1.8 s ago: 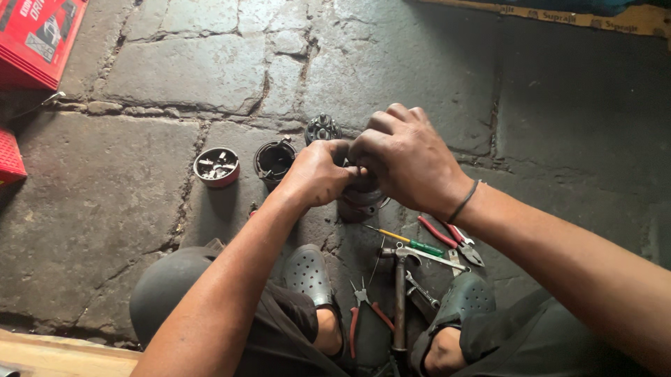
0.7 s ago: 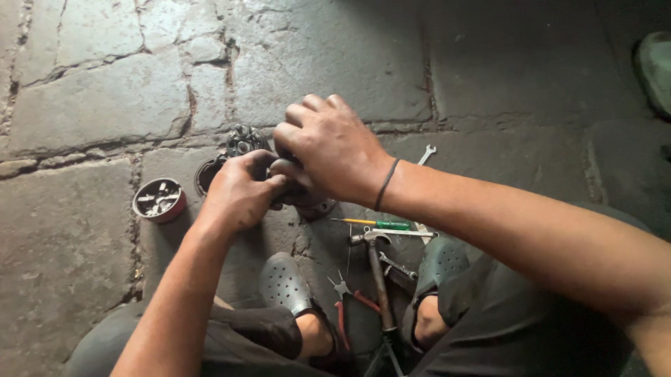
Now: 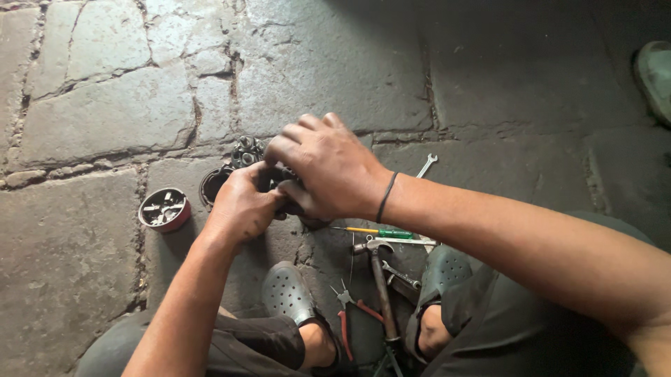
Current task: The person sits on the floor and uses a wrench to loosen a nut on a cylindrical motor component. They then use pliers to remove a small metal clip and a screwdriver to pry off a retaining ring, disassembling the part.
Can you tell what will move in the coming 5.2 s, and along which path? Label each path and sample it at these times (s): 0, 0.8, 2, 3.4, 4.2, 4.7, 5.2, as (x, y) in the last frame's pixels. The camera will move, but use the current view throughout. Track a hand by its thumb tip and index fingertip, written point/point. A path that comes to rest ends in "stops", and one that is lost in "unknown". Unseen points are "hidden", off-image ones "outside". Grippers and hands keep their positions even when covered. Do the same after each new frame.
left hand: (290, 189)/(290, 180) (296, 186)/(292, 176) (296, 185)/(291, 176) (296, 189)/(288, 180) (235, 171)/(225, 160) stops
right hand: (287, 192)/(282, 162) (287, 182)/(285, 164) (282, 182)/(280, 169) (288, 180)/(287, 166) (293, 180)/(287, 167) (290, 177)/(286, 165) (288, 177)/(282, 165)

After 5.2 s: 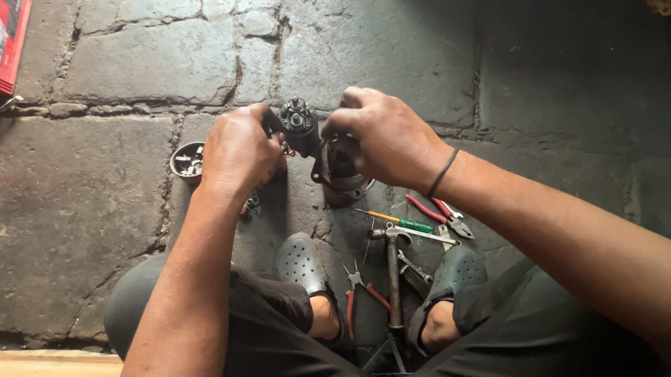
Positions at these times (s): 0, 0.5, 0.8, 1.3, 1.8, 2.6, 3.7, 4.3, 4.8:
long thin metal bolt: hidden hidden hidden (365, 121) (415, 121) (416, 116) (389, 78) (388, 54) (383, 117)
left hand: (284, 135)/(272, 124) (284, 135)/(272, 120) (285, 136)/(274, 124) (288, 131)/(271, 119) (337, 138)/(346, 155) (359, 163)/(364, 166) (347, 142)/(353, 144) (360, 137)/(365, 138) (343, 164)/(354, 167)
right hand: (337, 147)/(334, 134) (339, 149)/(340, 135) (339, 146)/(338, 131) (414, 70)/(407, 61) (501, 63)/(485, 64) (456, 86)/(443, 94) (460, 90)/(447, 89) (368, 177)/(359, 164) (405, 141)/(394, 142)

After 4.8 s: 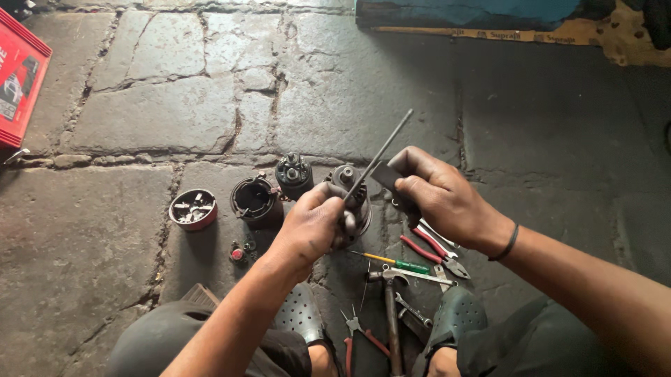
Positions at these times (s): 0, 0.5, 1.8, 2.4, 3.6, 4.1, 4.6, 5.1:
long thin metal bolt: (377, 157) (379, 159) (372, 156) (372, 151) (382, 147) (370, 126) (350, 126) (373, 151)
flat rusty metal blade: (441, 276) (441, 276) (441, 276) (441, 276) (441, 276) (440, 258) (440, 233) (439, 197)
small dark piece of sandpaper: (387, 176) (392, 166) (361, 168) (394, 150) (409, 259) stops
left hand: (341, 201)/(351, 204) (348, 197)/(350, 212) (349, 187)/(347, 209) (345, 186)/(344, 207) (370, 168)/(368, 187) (349, 172)/(350, 187) (335, 168)/(336, 185) (352, 189)/(357, 206)
right hand: (399, 181)/(389, 182) (398, 170)/(396, 171) (368, 172)/(376, 170) (396, 150)/(403, 154) (440, 299)/(442, 284) (441, 288)/(443, 281) (425, 300)/(441, 279) (446, 187)/(441, 177)

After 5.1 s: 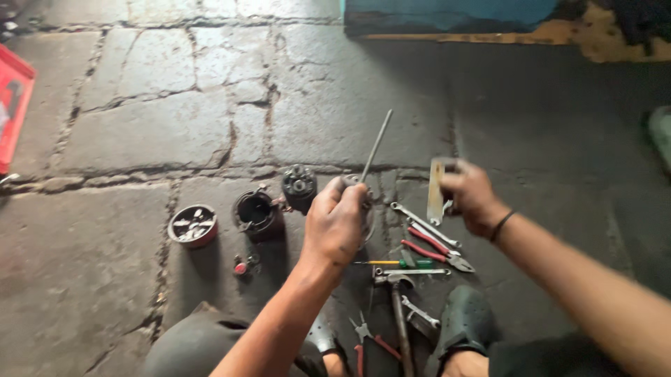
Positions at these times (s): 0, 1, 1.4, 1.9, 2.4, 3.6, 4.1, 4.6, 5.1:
long thin metal bolt: (375, 149) (371, 157) (374, 155) (371, 159) (371, 160) (376, 157) (372, 156) (371, 159) (371, 162)
flat rusty metal blade: (436, 191) (390, 129) (373, 155) (386, 134) (390, 131) (380, 139) (403, 123) (423, 109) (419, 113)
right hand: (442, 181)/(436, 173) (395, 140)/(400, 144) (385, 165)/(390, 159) (391, 145)/(398, 144) (391, 140)/(401, 140) (385, 150)/(395, 153) (403, 132)/(399, 142) (395, 135)/(395, 128) (388, 132)/(381, 129)

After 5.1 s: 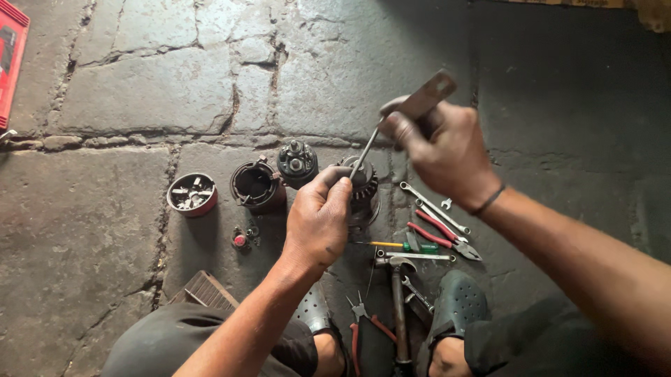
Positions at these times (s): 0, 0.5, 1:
flat rusty metal blade: (426, 97) (419, 96) (408, 105)

